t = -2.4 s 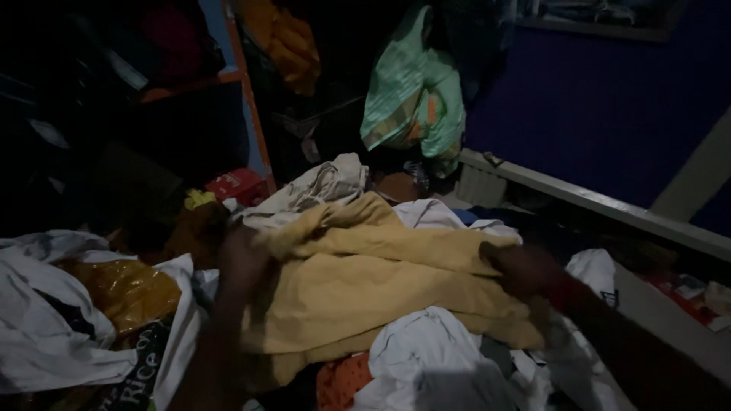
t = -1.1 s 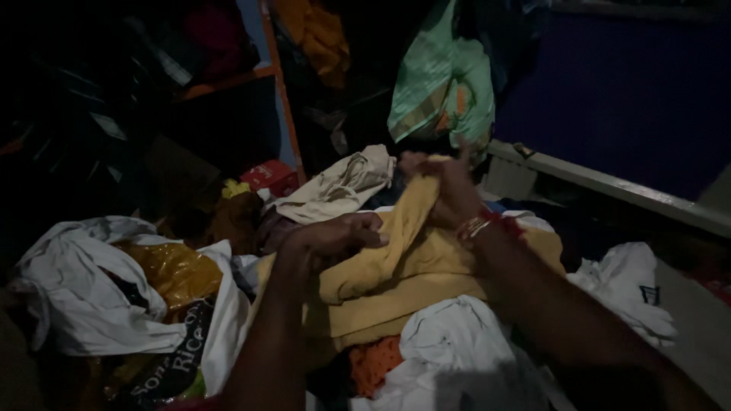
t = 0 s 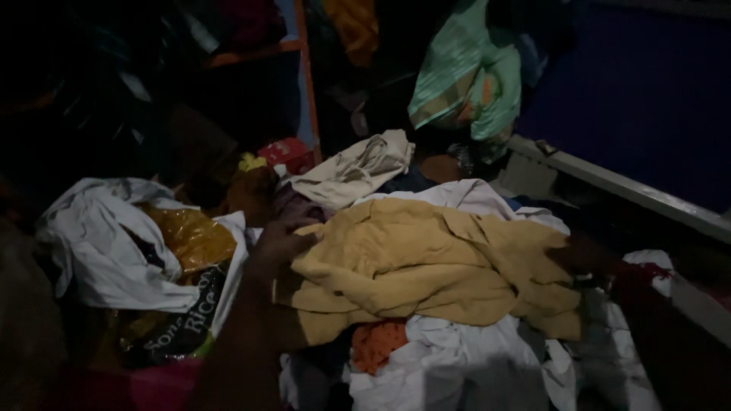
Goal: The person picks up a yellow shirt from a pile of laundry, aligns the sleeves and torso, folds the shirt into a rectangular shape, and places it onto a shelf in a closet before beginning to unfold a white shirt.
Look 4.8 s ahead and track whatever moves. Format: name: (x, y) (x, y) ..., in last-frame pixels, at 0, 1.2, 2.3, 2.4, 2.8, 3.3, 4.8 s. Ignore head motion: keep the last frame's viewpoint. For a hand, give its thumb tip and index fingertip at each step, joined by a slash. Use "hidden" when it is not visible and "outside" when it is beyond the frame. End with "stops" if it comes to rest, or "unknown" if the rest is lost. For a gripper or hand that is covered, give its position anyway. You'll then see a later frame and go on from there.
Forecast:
yellow button-up shirt: (423, 265) (409, 256) (421, 243) (415, 239) (419, 244) (410, 255) (436, 247)
left hand: (319, 235)/(319, 227) (347, 236)/(333, 261) (341, 265)/(339, 257) (341, 260)/(340, 251) (340, 220)/(339, 211) (321, 190)/(316, 205) (346, 207)/(347, 213)
right hand: (547, 252)/(558, 258) (477, 231)/(476, 208) (529, 233)/(525, 222) (527, 211)/(527, 194) (549, 186)/(552, 165) (544, 222)/(552, 216) (587, 221)/(586, 222)

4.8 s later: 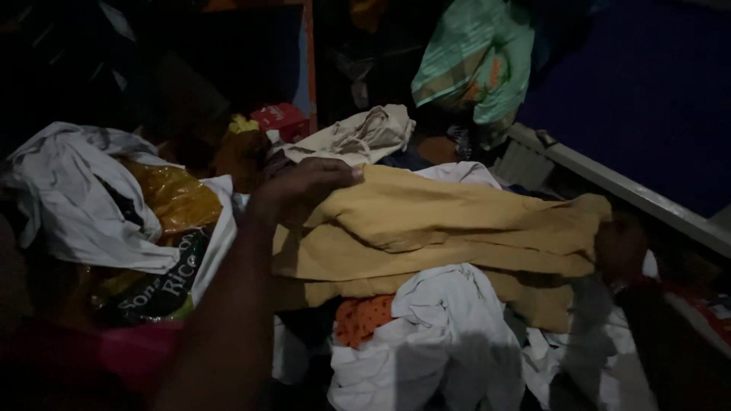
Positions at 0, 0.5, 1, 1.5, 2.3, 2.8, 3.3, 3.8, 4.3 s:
yellow button-up shirt: (432, 234) (405, 234) (391, 230) (397, 239) (458, 221) (452, 221) (413, 232) (379, 234) (410, 225)
left hand: (351, 178)/(350, 186) (390, 167)/(377, 143) (450, 221)/(426, 197) (425, 208)/(420, 191) (472, 191)/(468, 175) (504, 258)/(483, 236) (357, 120)/(394, 154) (352, 123)/(353, 162) (346, 185)/(350, 187)
right hand: (579, 229)/(576, 229) (525, 260)/(511, 274) (524, 266)/(524, 280) (524, 271)/(512, 286) (598, 186)/(616, 180) (543, 186)/(557, 146) (417, 173)/(425, 78) (349, 196)/(359, 121) (477, 189)/(480, 195)

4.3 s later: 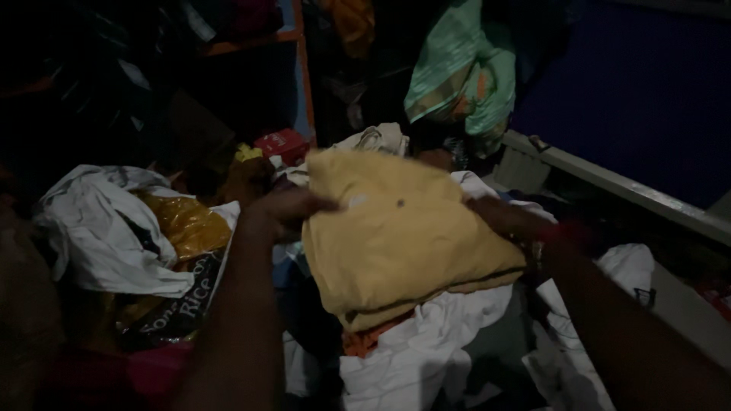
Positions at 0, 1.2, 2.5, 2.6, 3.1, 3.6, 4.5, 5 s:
yellow button-up shirt: (405, 237) (391, 193) (429, 311) (442, 341) outside hidden hidden hidden
left hand: (338, 207)/(342, 207) (295, 160)/(352, 157) (365, 290)/(392, 280) (379, 296)/(409, 293) outside unknown
right hand: (467, 195)/(472, 200) (484, 225)/(434, 192) (444, 278)/(435, 280) (443, 297)/(431, 295) outside/(383, 389) unknown

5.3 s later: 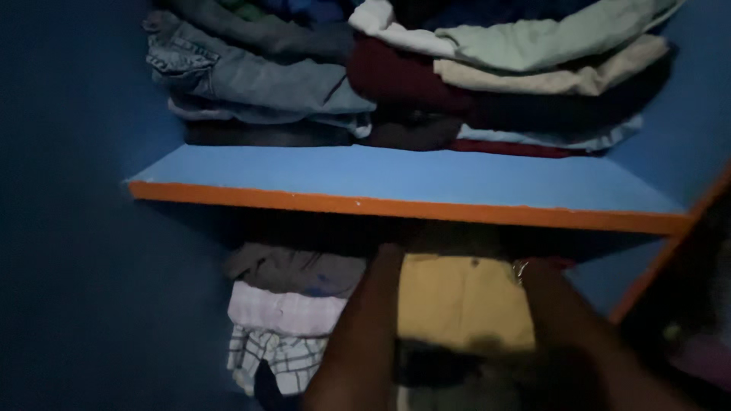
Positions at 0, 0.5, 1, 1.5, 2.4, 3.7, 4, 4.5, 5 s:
yellow button-up shirt: (463, 297) (449, 275) (444, 284) (441, 276) (437, 270) (584, 266) (584, 266) hidden hidden
left hand: (430, 212)/(425, 211) (429, 207)/(424, 204) (439, 235)/(430, 226) (439, 237)/(429, 227) (453, 227)/(441, 220) outside outside outside outside
right hand: (490, 261)/(485, 260) (492, 253)/(488, 257) (459, 213)/(462, 221) (447, 208)/(453, 220) (449, 241)/(454, 254) outside outside outside outside

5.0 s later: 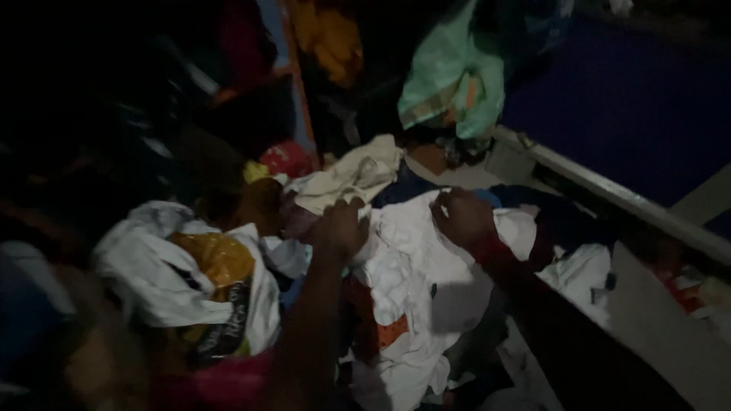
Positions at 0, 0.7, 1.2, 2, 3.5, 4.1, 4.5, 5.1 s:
white button-up shirt: (428, 280) (427, 255) (411, 265) (414, 271) (398, 252) (423, 211) (387, 260) (383, 274)
left hand: (366, 222)/(358, 205) (397, 222)/(388, 212) (403, 243)/(400, 238) (410, 215)/(396, 208) (360, 220)/(344, 206) (341, 229)/(327, 215) (353, 196)/(339, 176) (392, 221)/(386, 204)
right hand: (436, 207)/(443, 209) (438, 228)/(443, 236) (415, 241)/(428, 241) (446, 189)/(439, 195) (430, 228)/(429, 205) (441, 208)/(453, 188) (413, 203)/(436, 220) (395, 228)/(400, 216)

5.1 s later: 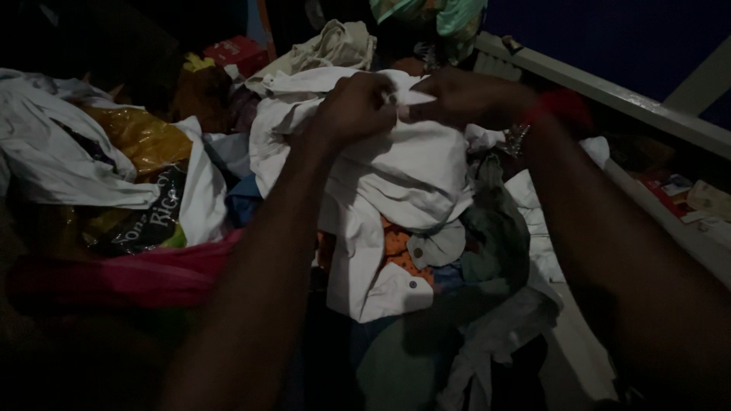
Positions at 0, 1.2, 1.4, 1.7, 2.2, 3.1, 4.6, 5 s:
white button-up shirt: (383, 171) (383, 146) (390, 153) (389, 166) (383, 160) (380, 157) (382, 156) (390, 164)
left hand: (397, 113)/(390, 92) (366, 92)/(355, 94) (390, 85)/(380, 82) (422, 105)/(405, 103) (355, 147)/(358, 157) (316, 112)/(287, 117) (368, 167)/(346, 148) (422, 113)/(410, 102)
right hand: (402, 114)/(408, 110) (481, 137)/(472, 142) (460, 147)/(463, 156) (461, 142)/(472, 153) (463, 175)/(453, 173) (458, 145)/(451, 160) (530, 128)/(517, 130) (450, 89)/(438, 83)

